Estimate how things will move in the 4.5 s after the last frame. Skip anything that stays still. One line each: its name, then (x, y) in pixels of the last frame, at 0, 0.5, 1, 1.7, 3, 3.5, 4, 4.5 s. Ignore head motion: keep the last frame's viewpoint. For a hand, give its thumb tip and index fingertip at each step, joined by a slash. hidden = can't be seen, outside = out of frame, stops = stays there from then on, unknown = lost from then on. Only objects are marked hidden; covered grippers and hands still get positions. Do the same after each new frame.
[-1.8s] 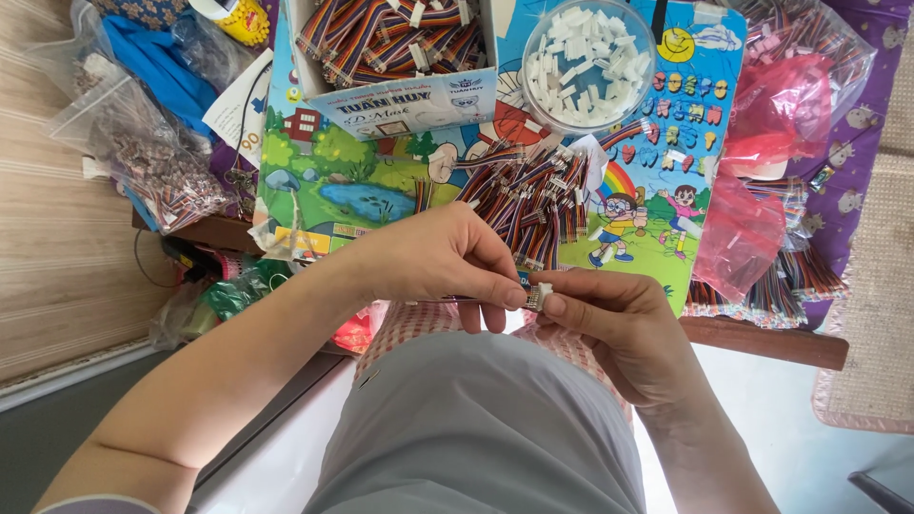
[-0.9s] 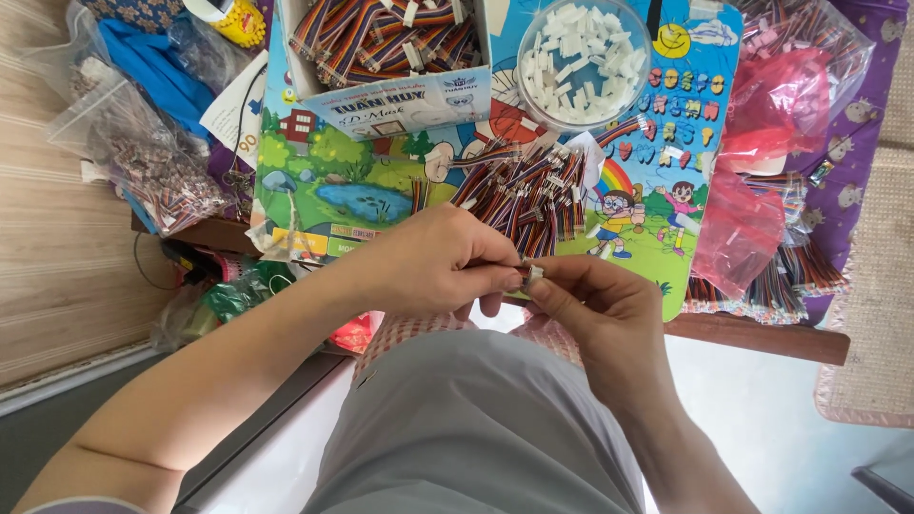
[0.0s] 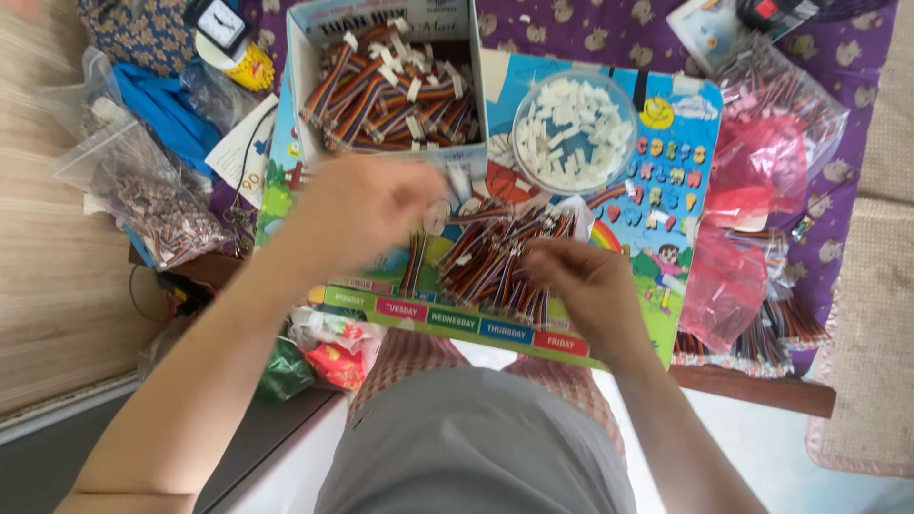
striped ribbon cable: (413, 266) (413, 266) (413, 236) (439, 242) (489, 351) (495, 313) (524, 361) (489, 278)
handful of white plastic connectors: hidden hidden (559, 133) (604, 136) (598, 338) (567, 331) (548, 339) (549, 313)
small white connector: hidden hidden hidden hidden hidden hidden (532, 289) (519, 260)
left hand: (426, 203)/(441, 220) (392, 139)/(396, 126) (422, 257)/(405, 240) (452, 249)/(451, 232) (522, 321)/(542, 328) (505, 320)/(512, 326) (522, 369)/(531, 368) (507, 251)/(518, 255)
right hand: (532, 259)/(529, 245) (529, 129)/(575, 108) (544, 138)/(564, 147) (621, 81)/(598, 90) (568, 284)/(545, 282) (571, 290)/(524, 269) (536, 270)/(519, 274) (521, 266)/(523, 261)

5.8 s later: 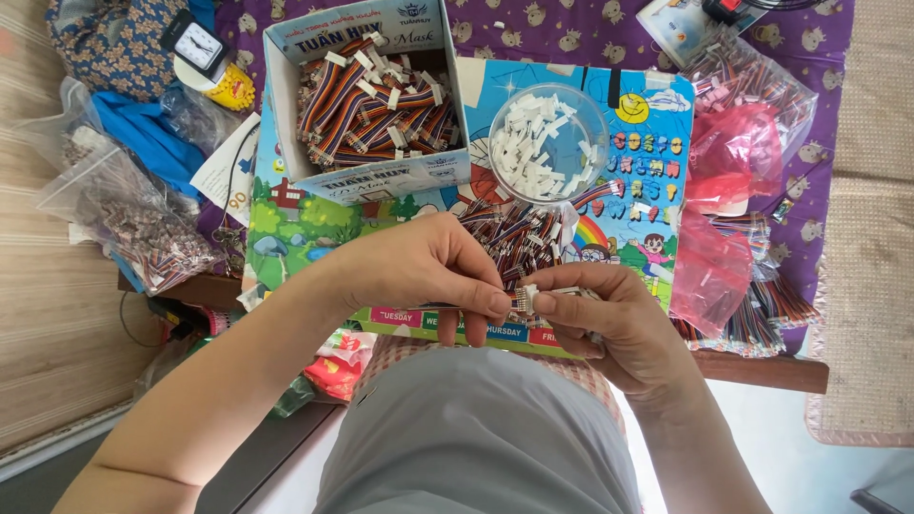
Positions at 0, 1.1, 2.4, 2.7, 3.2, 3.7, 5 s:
handful of white plastic connectors: (583, 311) (584, 309) (567, 308) (563, 317) (558, 319) (552, 308) hidden
small white connector: (530, 297) (532, 301) (518, 299) (514, 302) (513, 303) (507, 292) hidden
left hand: (501, 305)/(509, 318) (501, 304)/(511, 318) (498, 316)/(510, 323) (501, 324)/(504, 342) (482, 311)/(470, 336) (491, 304)/(485, 335) (509, 268)/(522, 225)
right hand: (539, 310)/(529, 287) (543, 315)/(536, 291) (519, 308)/(520, 291) (510, 310)/(516, 296) (507, 315)/(513, 300) (506, 304)/(512, 290) (518, 268)/(503, 260)

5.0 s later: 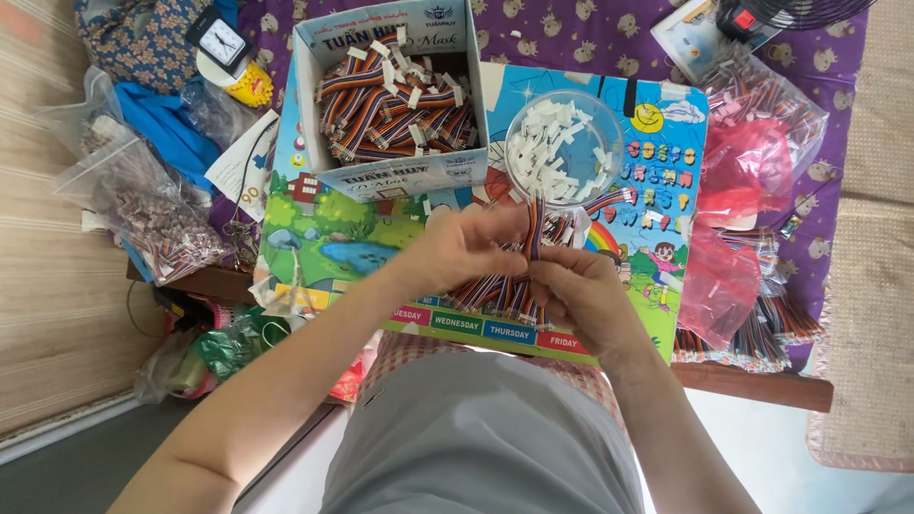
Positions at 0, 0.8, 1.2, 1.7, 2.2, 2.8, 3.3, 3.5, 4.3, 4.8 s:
striped ribbon cable: (534, 243) (522, 301) (503, 295) (536, 291) (529, 311) (531, 302) (527, 296) (527, 287) (519, 280) (533, 277)
handful of white plastic connectors: hidden (618, 272) (601, 288) (581, 307) (613, 308) (617, 302) (606, 295) stops
small white connector: hidden hidden hidden (556, 277) (550, 297) (552, 297) (544, 295) (542, 283) stops
left hand: (527, 266)/(540, 224) (555, 292)/(570, 295) (549, 274)/(557, 287) (543, 304)/(543, 317) (529, 307)/(527, 328) (532, 299)/(531, 317) (524, 301)/(535, 307) (522, 290)/(534, 301) (527, 260)/(529, 287) (523, 276)/(521, 304)
right hand: (533, 268)/(518, 260) (566, 260)/(553, 249) (565, 253)/(549, 244) (568, 262)/(547, 262) (557, 309)/(546, 286) (559, 314)/(555, 287) (548, 312)/(547, 290) (543, 300)/(545, 281) (547, 293)/(550, 274) (538, 290)/(548, 270)

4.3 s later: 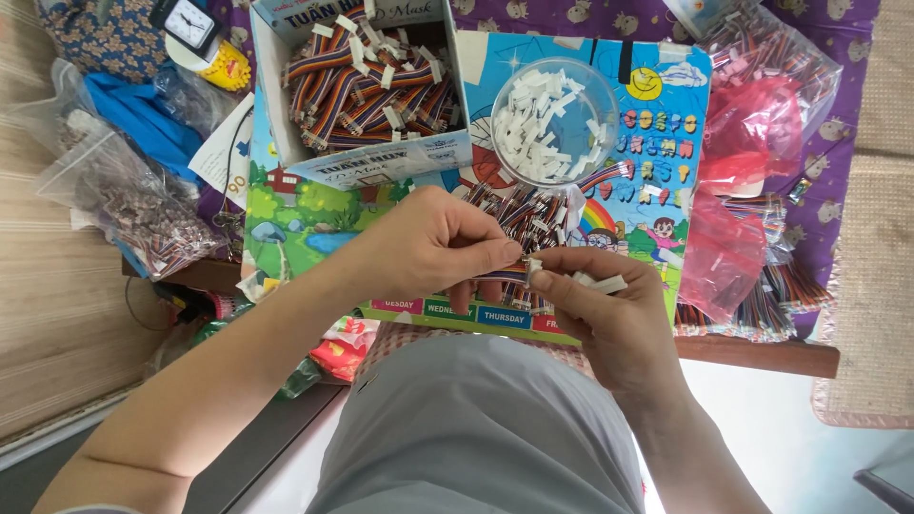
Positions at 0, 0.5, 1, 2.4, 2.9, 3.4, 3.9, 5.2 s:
striped ribbon cable: hidden hidden hidden (515, 237) (536, 246) (534, 274) (529, 254) (521, 295)
handful of white plastic connectors: (598, 284) (591, 284) (573, 282) hidden hidden (580, 286) (580, 290) (597, 296)
small white connector: hidden hidden hidden hidden hidden hidden (545, 256) (546, 286)
left hand: (508, 254)/(512, 283) (505, 270)/(504, 300) (502, 260)/(491, 290) (531, 225)/(549, 233) (546, 260)/(557, 259) (532, 281)/(540, 294) (528, 261)/(541, 271) (513, 296)/(526, 305)
right hand: (535, 284)/(539, 263) (525, 281)/(536, 258) (516, 281)/(520, 266) (517, 284)/(510, 288) (561, 233)/(550, 235) (564, 246)/(539, 229) (545, 266)/(535, 253) (552, 309)/(540, 285)

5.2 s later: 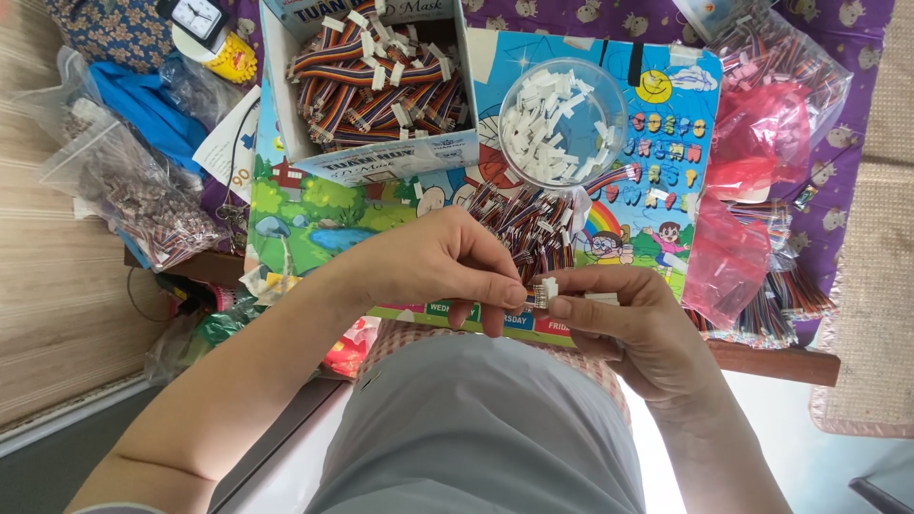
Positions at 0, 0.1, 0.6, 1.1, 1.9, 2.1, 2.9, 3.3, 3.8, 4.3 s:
striped ribbon cable: (526, 298) (528, 297) (534, 295) (534, 292) (531, 299) (527, 300) (530, 280) (527, 273) (520, 270) (505, 262)
handful of white plastic connectors: (601, 301) (602, 301) (604, 293) (607, 291) (601, 298) (600, 298) (592, 292) (599, 291) (581, 294) (585, 281)
small white connector: (550, 290) (551, 289) (552, 286) (552, 287) (550, 297) (546, 296) (543, 272) (546, 271) (532, 272) (531, 261)
left hand: (518, 300)/(531, 309) (519, 294)/(531, 303) (522, 293)/(535, 301) (519, 294)/(533, 300) (517, 308)/(534, 313) (515, 308)/(532, 312) (520, 276)/(527, 292) (518, 270)/(512, 298) (505, 258)/(504, 286) (505, 241)/(518, 258)
right hand: (556, 313)/(544, 288) (555, 312)/(543, 286) (562, 303)/(549, 278) (562, 301)/(555, 277) (558, 310)/(555, 288) (554, 309)/(551, 288) (539, 286)/(542, 273) (541, 285)/(546, 271) (525, 280)/(530, 265) (531, 271)/(535, 259)

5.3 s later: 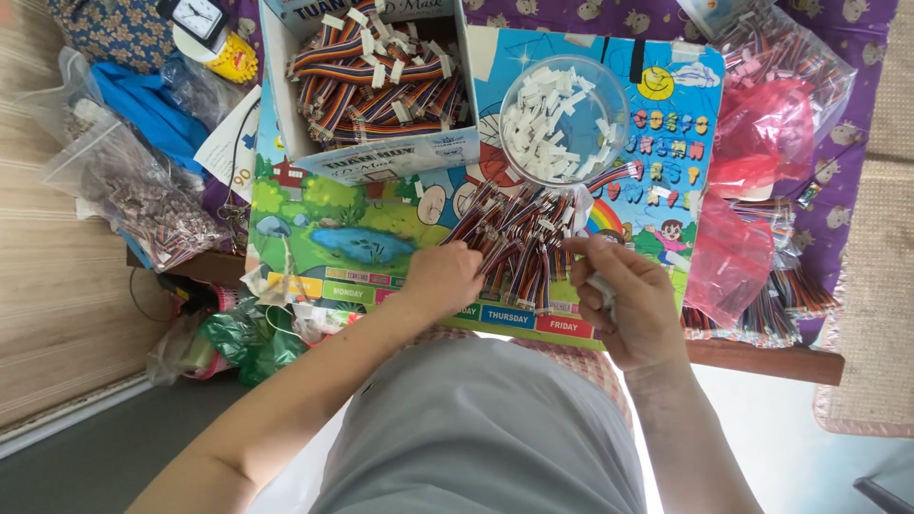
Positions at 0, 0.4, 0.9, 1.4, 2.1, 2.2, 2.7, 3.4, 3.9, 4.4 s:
striped ribbon cable: hidden (477, 264) (527, 237) (512, 258) (530, 249) (536, 260) (536, 267) (527, 293) (523, 301) (524, 303)
handful of white plastic connectors: (601, 293) hidden hidden hidden (603, 287) (606, 293) (589, 319) (584, 296) (587, 298) (594, 300)
small white connector: hidden hidden hidden hidden hidden hidden (551, 266) (541, 293) stops
left hand: (482, 279)/(466, 281) (483, 264)/(462, 270) (532, 267)/(542, 262) (525, 222)/(546, 220) (531, 259)/(547, 256) (531, 271)/(548, 269) (538, 284)/(551, 281) (526, 307)/(540, 307) (514, 315)/(526, 320) (520, 312)/(530, 315)
right hand: (596, 241)/(568, 242) (515, 290)/(506, 294) (522, 281)/(513, 290) (524, 308)/(515, 319) (604, 263)/(568, 233) (589, 257)/(567, 238) (558, 275)/(545, 259) (549, 302)/(539, 290) (551, 309)/(538, 285) (551, 312)/(546, 289)

